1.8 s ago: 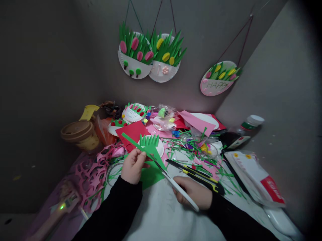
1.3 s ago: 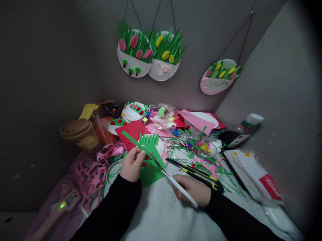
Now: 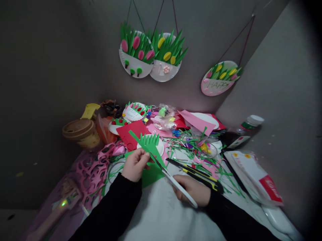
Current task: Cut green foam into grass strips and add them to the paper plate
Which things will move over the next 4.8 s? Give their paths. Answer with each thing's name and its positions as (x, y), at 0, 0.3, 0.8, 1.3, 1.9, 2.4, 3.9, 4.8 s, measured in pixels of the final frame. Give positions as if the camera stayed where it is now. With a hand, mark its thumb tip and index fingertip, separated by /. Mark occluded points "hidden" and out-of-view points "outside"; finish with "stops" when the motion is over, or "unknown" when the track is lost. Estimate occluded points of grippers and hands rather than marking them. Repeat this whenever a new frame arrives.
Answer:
green foam grass strip: (144, 147) (146, 149) (146, 148) (147, 150) (149, 151) (148, 151) (154, 159) (156, 162)

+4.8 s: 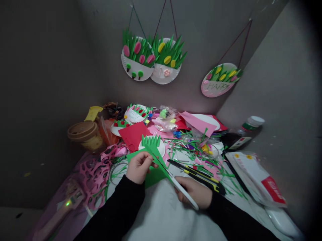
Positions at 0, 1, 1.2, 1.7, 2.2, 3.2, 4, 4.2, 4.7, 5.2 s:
green foam grass strip: (157, 163) (159, 165) (160, 166) (162, 172) (160, 179) (159, 187) (174, 182) (174, 181) (173, 183) (177, 180)
white-handled scissors: (174, 181) (174, 180) (174, 181) (174, 181) (175, 181) (177, 175) (168, 184) stops
left hand: (154, 156)/(152, 161) (153, 155)/(151, 160) (152, 155)/(151, 160) (155, 159)/(152, 163) (154, 163)/(152, 167) (156, 167)/(149, 171) (167, 167)/(161, 171) (172, 172)/(167, 174) (174, 177)/(169, 181) (157, 157)/(155, 160)
right hand: (181, 199)/(179, 194) (182, 198)/(180, 194) (181, 199)/(180, 194) (182, 199)/(179, 193) (182, 200)/(181, 194) (179, 191)/(179, 186) (176, 183)/(173, 189) (176, 188)/(176, 195) (173, 184)/(174, 193) (174, 182)/(178, 192)

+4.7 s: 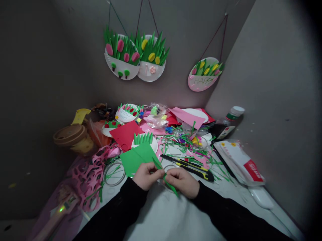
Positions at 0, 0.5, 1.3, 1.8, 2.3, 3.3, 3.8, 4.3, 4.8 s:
green foam grass strip: (165, 176) (168, 174) (164, 172) (171, 168) (188, 153) (209, 142) (195, 149) (181, 156) (168, 164)
white-handled scissors: (159, 178) (159, 178) (159, 178) (159, 178) (166, 178) (180, 148) (184, 146) stops
thin roll of double-sided tape: (115, 174) (115, 174) (115, 174) (115, 174) (115, 174) hidden hidden hidden (135, 153)
left hand: (165, 171)/(161, 175) (148, 154)/(147, 157) (164, 167)/(159, 171) (133, 179)/(134, 179) (173, 196)/(172, 166) (176, 152)/(176, 150) (169, 141)/(174, 137) unknown
right hand: (164, 178)/(166, 186) (165, 176)/(169, 184) (166, 173)/(169, 178) (171, 166)/(174, 174) (191, 155)/(188, 163) (216, 142)/(207, 147) unknown

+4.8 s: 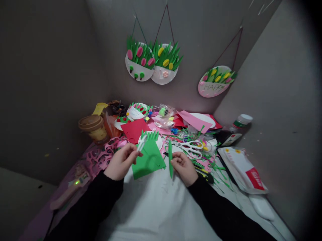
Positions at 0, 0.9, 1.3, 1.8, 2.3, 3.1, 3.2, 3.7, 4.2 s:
green foam grass strip: (171, 159) (164, 163) (162, 161) stops
thin roll of double-sided tape: (141, 145) (166, 159) (165, 156) (163, 156) (164, 157) (157, 152) (157, 151) (138, 136) (129, 149)
left hand: (139, 150)/(137, 153) (161, 163)/(163, 163) (161, 163)/(163, 164) (161, 163)/(162, 164) (161, 164)/(163, 165) (158, 162)/(160, 160) (157, 161)/(159, 159) (138, 144)/(138, 142) (132, 156)/(131, 155)
right hand: (170, 160)/(173, 157) (169, 161)/(166, 157) (171, 160)/(168, 159) (171, 161)/(168, 161) (170, 161)/(168, 161) (172, 162)/(169, 163) (172, 162)/(169, 164) (167, 160)/(168, 153) (166, 162)/(165, 151)

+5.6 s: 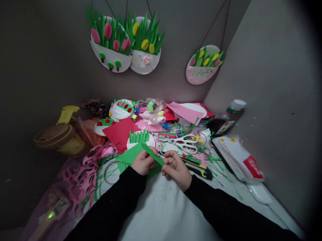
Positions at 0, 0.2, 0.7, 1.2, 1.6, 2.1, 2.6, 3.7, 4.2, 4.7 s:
green foam grass strip: (153, 155) (160, 151) (153, 148) (152, 148) (152, 148) (152, 148) stops
left hand: (158, 154)/(155, 152) (164, 158)/(161, 153) (157, 149)/(152, 155) (157, 150)/(153, 155) (157, 150)/(153, 155) (157, 151)/(155, 154) (159, 152)/(157, 153) (158, 152)/(155, 157) (164, 157)/(154, 154) (159, 152)/(153, 157)
right hand: (163, 164)/(166, 157) (167, 161)/(171, 154) (168, 158)/(169, 160) (169, 156)/(170, 160) (168, 155)/(169, 159) (167, 155)/(169, 159) (167, 154)/(168, 156) (165, 158)/(168, 164) stops

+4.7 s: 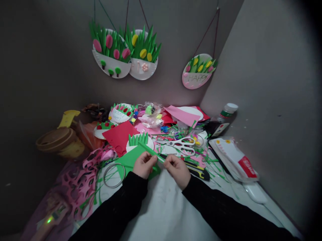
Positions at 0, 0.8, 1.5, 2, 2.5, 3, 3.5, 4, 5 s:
green foam grass strip: (152, 153) (152, 153) (156, 156) (151, 151) (167, 181) (174, 157) (176, 156) (179, 155) (178, 153)
left hand: (158, 154)/(152, 159) (161, 158)/(159, 165) (162, 162)/(161, 166) (154, 152)/(150, 159) (167, 176)/(165, 181) (166, 167)/(165, 171) (167, 168)/(164, 157) (162, 163)/(162, 162) (157, 156)/(157, 159)
right hand: (164, 161)/(167, 166) (167, 161)/(164, 162) (170, 160)/(168, 165) (180, 147)/(182, 143) (171, 169)/(168, 168) (171, 158)/(171, 157) (171, 157)/(170, 159) (174, 154)/(174, 157) (175, 152)/(177, 153)

